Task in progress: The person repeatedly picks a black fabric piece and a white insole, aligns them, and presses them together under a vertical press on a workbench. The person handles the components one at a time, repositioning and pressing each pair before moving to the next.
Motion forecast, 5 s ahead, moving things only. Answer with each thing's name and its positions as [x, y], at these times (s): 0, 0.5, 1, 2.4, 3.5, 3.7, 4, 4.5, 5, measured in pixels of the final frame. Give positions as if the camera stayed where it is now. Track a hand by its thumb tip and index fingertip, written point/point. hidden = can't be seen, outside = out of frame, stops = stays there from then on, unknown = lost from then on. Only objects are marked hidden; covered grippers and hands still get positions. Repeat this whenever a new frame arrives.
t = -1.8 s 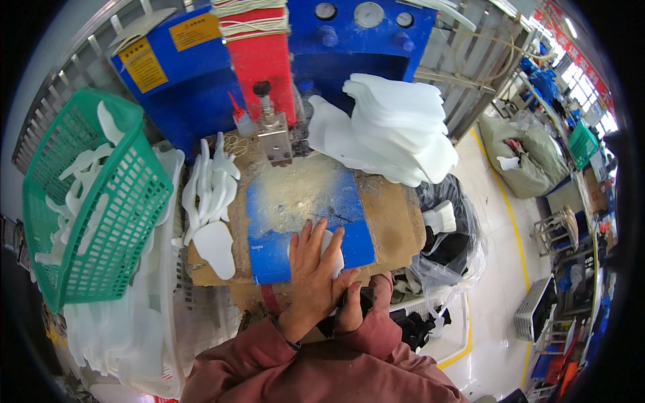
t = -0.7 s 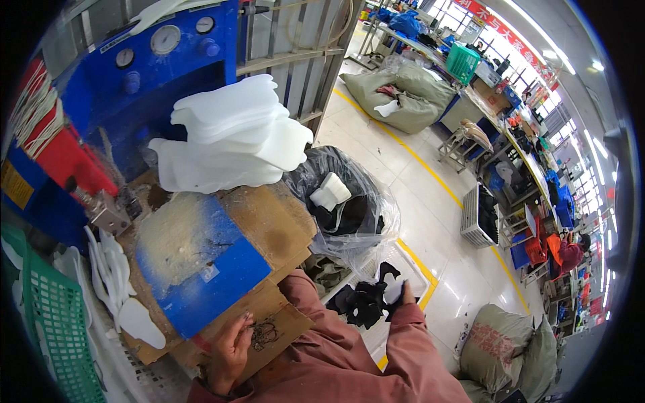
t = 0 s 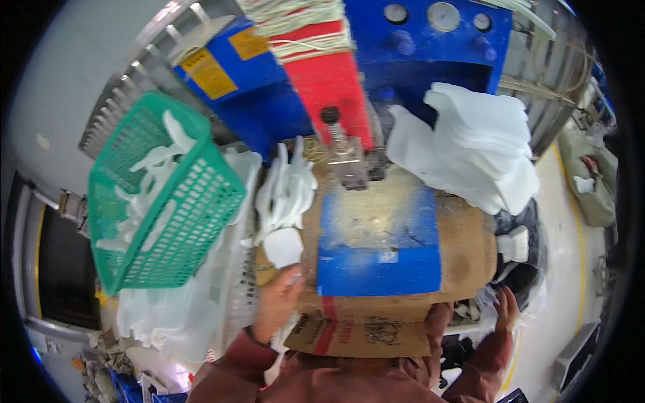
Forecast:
bunch of black fabric pieces: [520, 276] [520, 276] [513, 278] [510, 279] [507, 279] [512, 279] [514, 289] [512, 304] [529, 268]
left hand: [300, 284]/[299, 271] [312, 291]/[311, 277] [347, 279]/[350, 268] [360, 285]/[363, 278] [378, 295]/[384, 288] [384, 296]/[391, 289] [390, 298]/[397, 291] [395, 312]/[404, 305] [390, 329]/[399, 319]
right hand: [504, 295]/[505, 287] [497, 281]/[505, 282] [509, 283]/[525, 286] [512, 284]/[516, 286] [515, 277]/[520, 280] [522, 281]/[524, 283] [518, 298]/[522, 300] [500, 333]/[503, 329] [503, 333]/[518, 312]

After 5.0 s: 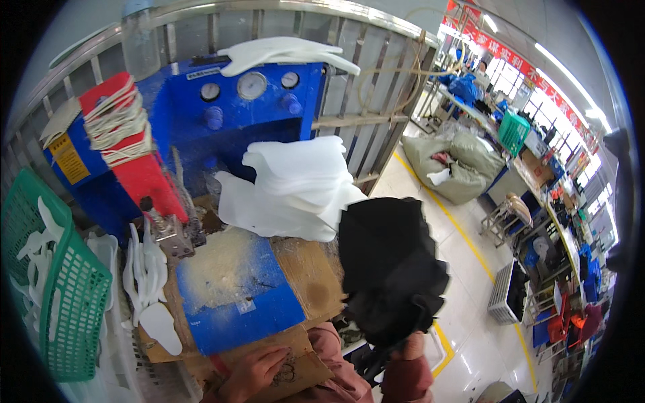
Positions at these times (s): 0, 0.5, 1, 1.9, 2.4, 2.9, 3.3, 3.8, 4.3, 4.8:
bunch of black fabric pieces: [391, 267] [304, 260] [306, 265] [303, 253] stops
single black fabric piece: hidden hidden hidden hidden [253, 374] [223, 353] [225, 344] [226, 330] [227, 318] [225, 310]
left hand: [284, 361]/[287, 351] [262, 365]/[263, 354] [260, 356]/[263, 347] [236, 362]/[239, 338] [232, 362]/[238, 355] [192, 332]/[194, 324] [201, 342]/[205, 334] [222, 346]/[223, 342] [243, 373]/[232, 345] [234, 351]/[223, 336]
right hand: [399, 324]/[405, 303] [335, 301]/[338, 290] [348, 307]/[355, 304] [262, 356]/[248, 342] [268, 367]/[253, 361] [277, 370]/[253, 358] [255, 345]/[236, 339] [247, 335]/[224, 326] [235, 294]/[218, 315] [231, 289]/[216, 289]

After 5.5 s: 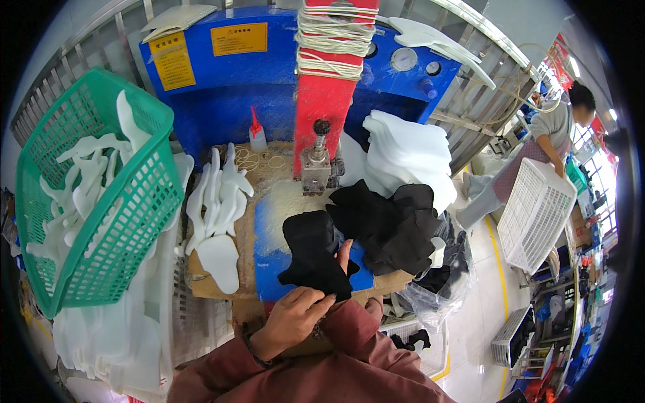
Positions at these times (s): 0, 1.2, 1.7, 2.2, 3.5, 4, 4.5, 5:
single black fabric piece: [315, 255] [312, 224] [310, 222] [325, 218] [298, 222] [303, 241] [324, 242] [336, 238]
left hand: [321, 309]/[331, 297] [333, 271]/[332, 250] [316, 271]/[325, 256] [323, 266]/[336, 253] [303, 275]/[315, 261] [309, 298]/[321, 286] [321, 301]/[333, 289] [328, 297]/[340, 283]
right hand: [350, 240]/[309, 227] [356, 203]/[311, 191] [354, 203]/[308, 191] [366, 193]/[326, 173] [335, 196]/[291, 188] [337, 218]/[291, 214] [361, 221]/[315, 212] [379, 220]/[334, 206]

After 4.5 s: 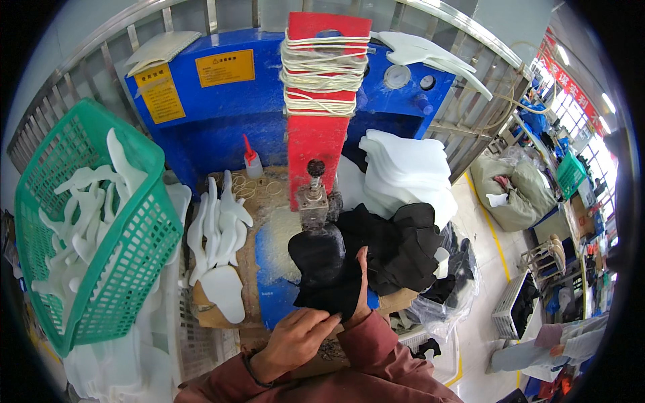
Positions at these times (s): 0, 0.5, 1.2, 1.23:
single black fabric piece: [326, 270] [338, 265] [309, 256] [307, 257]
left hand: [327, 328]/[338, 316] [334, 324]/[345, 310] [311, 309]/[325, 294] [310, 310]/[323, 295]
right hand: [362, 246]/[315, 240] [381, 243]/[334, 233] [352, 227]/[305, 222] [348, 228]/[301, 223]

